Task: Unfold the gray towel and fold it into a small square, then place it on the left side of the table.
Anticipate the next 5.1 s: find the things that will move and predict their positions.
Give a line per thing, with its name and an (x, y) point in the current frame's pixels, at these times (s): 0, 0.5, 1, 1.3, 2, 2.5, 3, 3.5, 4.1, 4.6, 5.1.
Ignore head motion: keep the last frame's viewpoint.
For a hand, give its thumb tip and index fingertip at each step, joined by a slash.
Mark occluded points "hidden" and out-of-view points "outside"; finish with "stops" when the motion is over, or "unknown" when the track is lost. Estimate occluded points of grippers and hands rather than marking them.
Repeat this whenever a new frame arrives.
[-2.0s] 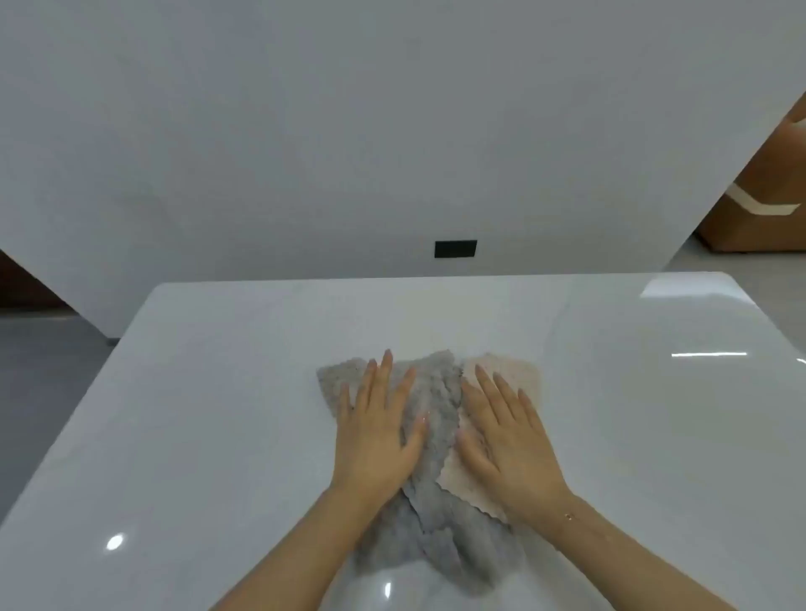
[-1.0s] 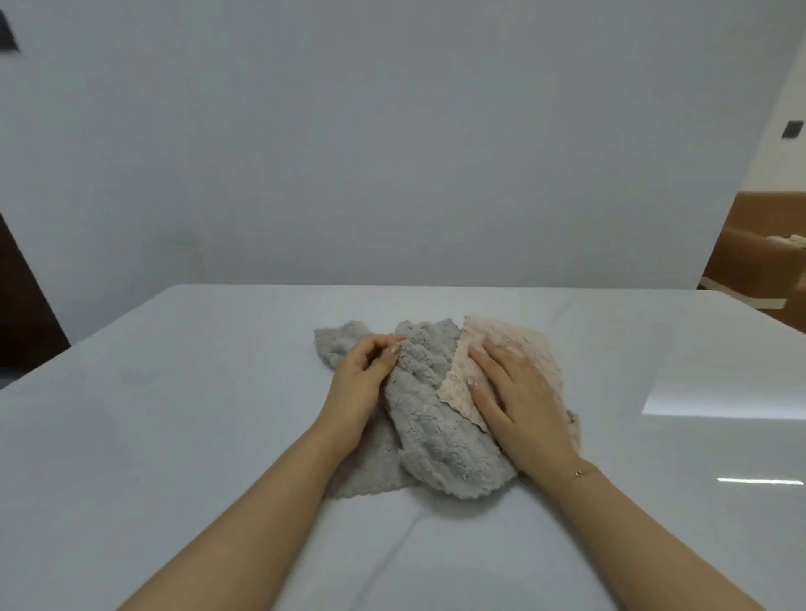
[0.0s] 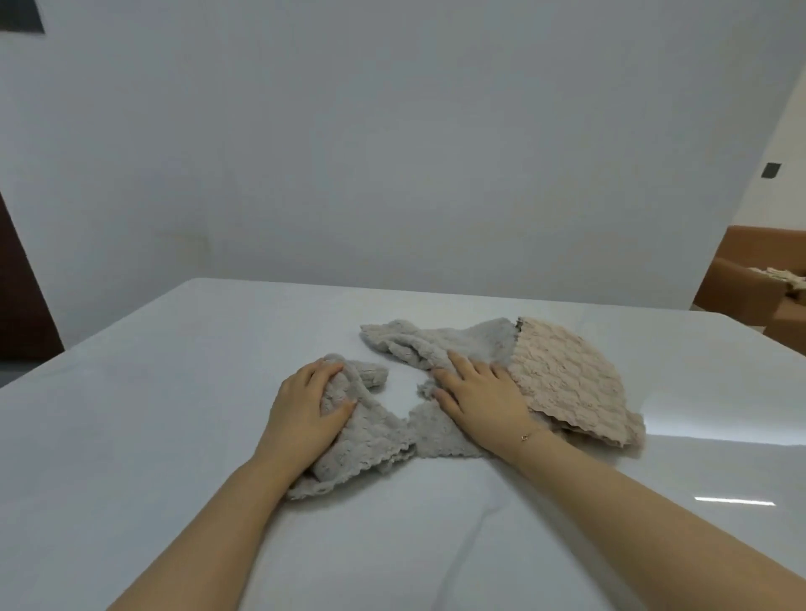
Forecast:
gray textured towel: (355, 431) (380, 440) (349, 490) (347, 511) (367, 483) (374, 467) (402, 428) (388, 403) (377, 270) (366, 254) (364, 495)
gray textured towel: (443, 428) (541, 402) (552, 406) stops
gray textured towel: (447, 348) (554, 341) (565, 357) stops
beige textured towel: (569, 380) (672, 378) (661, 376) stops
left hand: (352, 394)/(343, 359) (381, 405)/(377, 366) (362, 390)/(358, 399) (383, 427)/(360, 433) (413, 445)/(422, 431) (407, 449)/(399, 413) (369, 422)/(338, 423) (299, 346)/(309, 346) (286, 159)/(293, 172) (227, 195)/(245, 198) (169, 528)/(189, 546)
right hand: (435, 387)/(435, 371) (537, 372)/(540, 361) (414, 413)/(422, 431) (443, 399)/(442, 396) (468, 393)/(459, 400) (444, 421)/(448, 418) (499, 361)/(497, 369) (498, 371)/(485, 377) (500, 204)/(489, 215) (512, 222)/(495, 240) (544, 522)/(535, 547)

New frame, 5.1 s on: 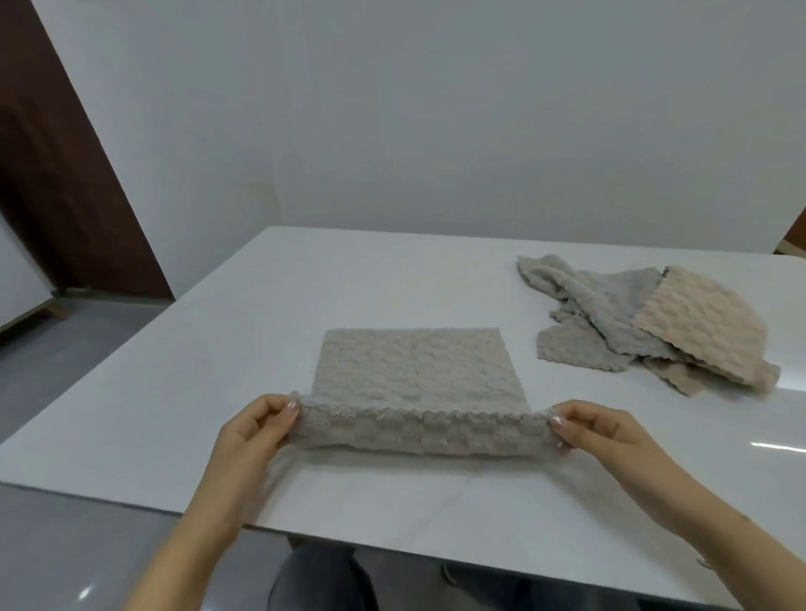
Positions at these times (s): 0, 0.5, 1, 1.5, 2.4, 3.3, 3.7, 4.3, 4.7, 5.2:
gray textured towel: (421, 397) (418, 391) (419, 382) (422, 385) (411, 384) (425, 382) (425, 382) (414, 381) (421, 383) (446, 382)
left hand: (296, 408)/(309, 420) (319, 347)/(325, 361) (329, 331)/(329, 347) (331, 336)/(327, 353) (377, 370)/(374, 335) (458, 362)/(453, 334) (375, 383)/(367, 344) (523, 427)/(512, 417) (516, 385)/(514, 397) (409, 360)/(420, 366)
right hand: (552, 423)/(544, 439) (509, 345)/(511, 365) (494, 330)/(494, 347) (491, 337)/(498, 348) (439, 367)/(439, 335) (500, 365)/(501, 333) (498, 369)/(499, 337) (534, 353)/(514, 334) (554, 383)/(514, 346) (485, 347)/(469, 332)

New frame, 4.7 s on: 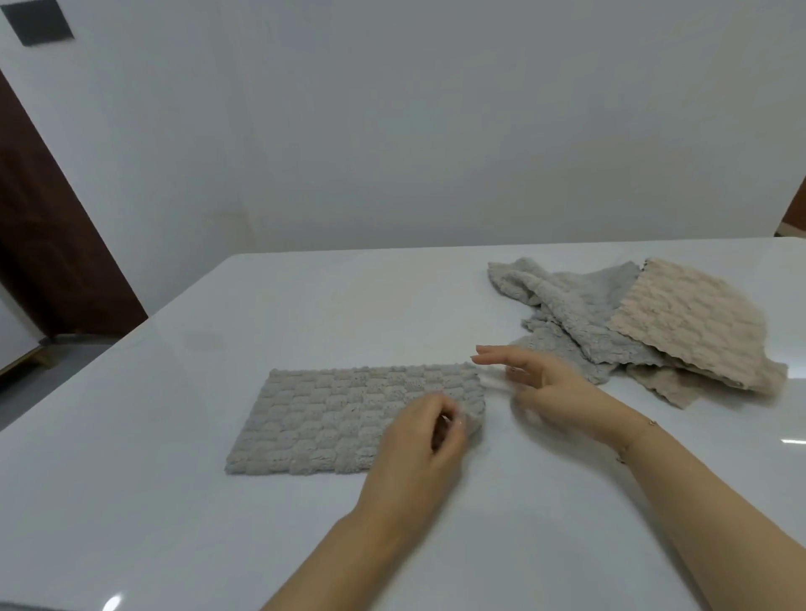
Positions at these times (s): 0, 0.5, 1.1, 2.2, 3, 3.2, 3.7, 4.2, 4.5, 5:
gray textured towel: (359, 418) (380, 416) (336, 430) (330, 434) (318, 441) (318, 441) (332, 442) (289, 350) (247, 315) (203, 328)
left hand: (465, 413)/(463, 428) (325, 394)/(338, 401) (223, 430)/(228, 420) (352, 419)/(348, 378) (324, 433)/(310, 387) (324, 437)/(313, 389) (213, 421)/(224, 419) (193, 375)/(177, 352) (173, 349)/(180, 349) (123, 333)/(123, 339)
right hand: (522, 403)/(471, 364) (423, 371)/(406, 354) (317, 382)/(322, 389) (373, 393)/(368, 369) (338, 401)/(330, 369) (341, 401)/(332, 367) (327, 416)/(347, 402) (283, 331)/(296, 331) (238, 303)/(250, 307) (184, 319)/(203, 318)

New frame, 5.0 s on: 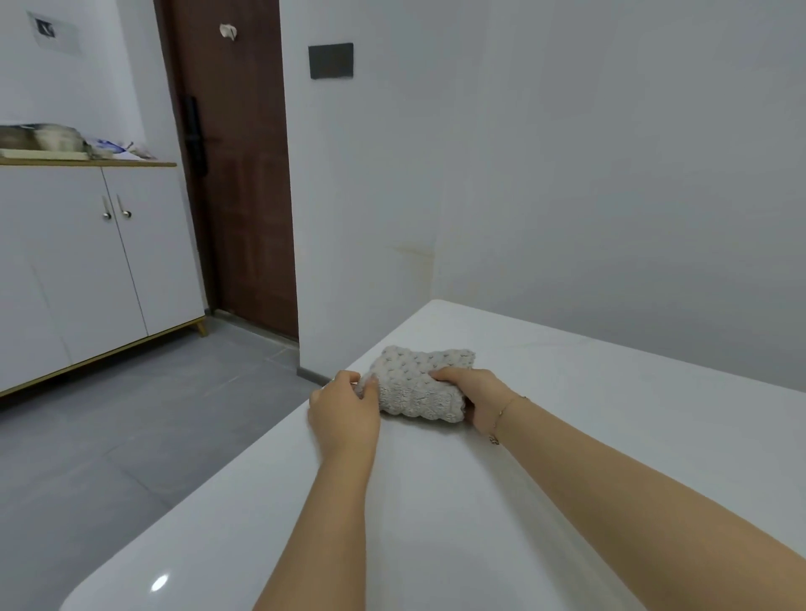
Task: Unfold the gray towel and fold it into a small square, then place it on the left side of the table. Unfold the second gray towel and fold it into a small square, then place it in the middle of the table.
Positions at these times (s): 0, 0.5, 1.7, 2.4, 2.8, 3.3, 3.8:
gray textured towel: (418, 383) (422, 391) (394, 377) stops
left hand: (367, 374)/(359, 377) (364, 379)/(360, 376) outside outside outside outside outside
right hand: (425, 376)/(433, 377) (438, 390)/(445, 387) outside outside outside outside outside

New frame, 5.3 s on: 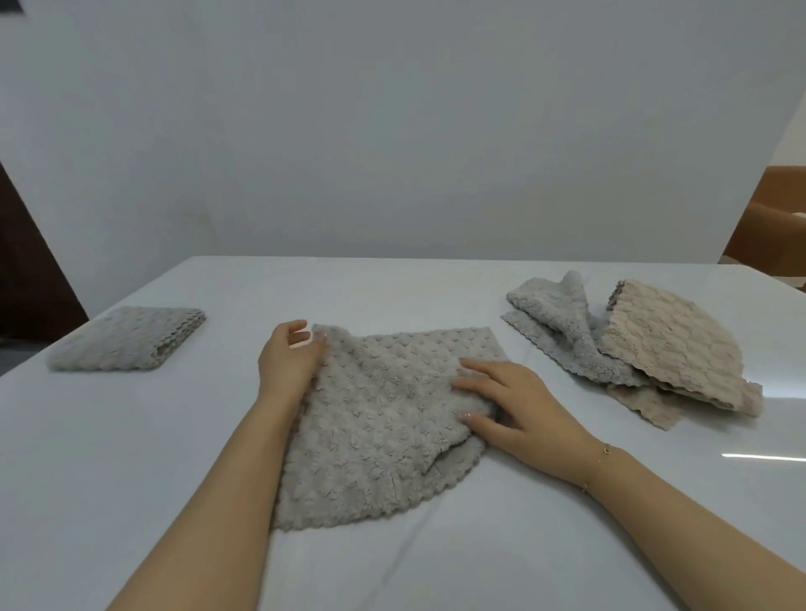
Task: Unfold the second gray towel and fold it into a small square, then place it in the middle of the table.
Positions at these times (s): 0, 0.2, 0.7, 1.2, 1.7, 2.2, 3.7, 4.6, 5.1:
gray textured towel: (384, 422) (387, 423) (397, 414) (402, 400) (406, 393) (411, 390) (430, 417) (430, 412) (429, 410)
left hand: (322, 334)/(307, 324) (349, 342)/(348, 325) (390, 409)/(396, 376) (411, 420)/(410, 400) (379, 415)/(385, 417) (348, 384)/(348, 387) (326, 386)/(319, 376) (323, 378)/(312, 383) (413, 381)/(412, 365)
right hand: (462, 416)/(449, 385) (477, 401)/(471, 393) (477, 433)/(470, 429) (479, 407)/(487, 418) (500, 435)/(476, 391) (502, 371)/(495, 369) (519, 371)/(537, 388) (513, 366)/(530, 374) (434, 379)/(434, 352)

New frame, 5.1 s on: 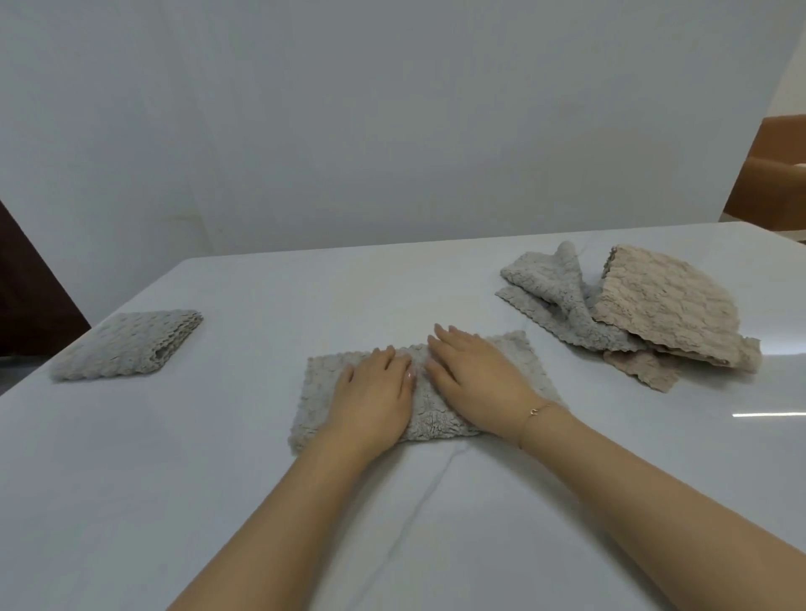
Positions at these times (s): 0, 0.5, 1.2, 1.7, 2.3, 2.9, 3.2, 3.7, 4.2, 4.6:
gray textured towel: (426, 391) (425, 395) (436, 393) (423, 398) (415, 423) (428, 446) (410, 408) (400, 405) stops
left hand: (408, 363)/(408, 348) (378, 383)/(378, 348) (474, 424)/(466, 401) (568, 417)/(545, 416) (446, 428)/(442, 428) (406, 457)/(389, 420) (374, 370)/(367, 348) (329, 359)/(331, 361) (333, 370)/(328, 365) (323, 348)/(335, 341)
right hand: (429, 360)/(428, 333) (469, 376)/(474, 340) (520, 371)/(502, 349) (567, 386)/(530, 350) (529, 421)/(507, 405) (486, 420)/(503, 411) (446, 353)/(458, 361) (413, 355)/(420, 363) (410, 352)/(423, 362) (432, 354)/(424, 338)

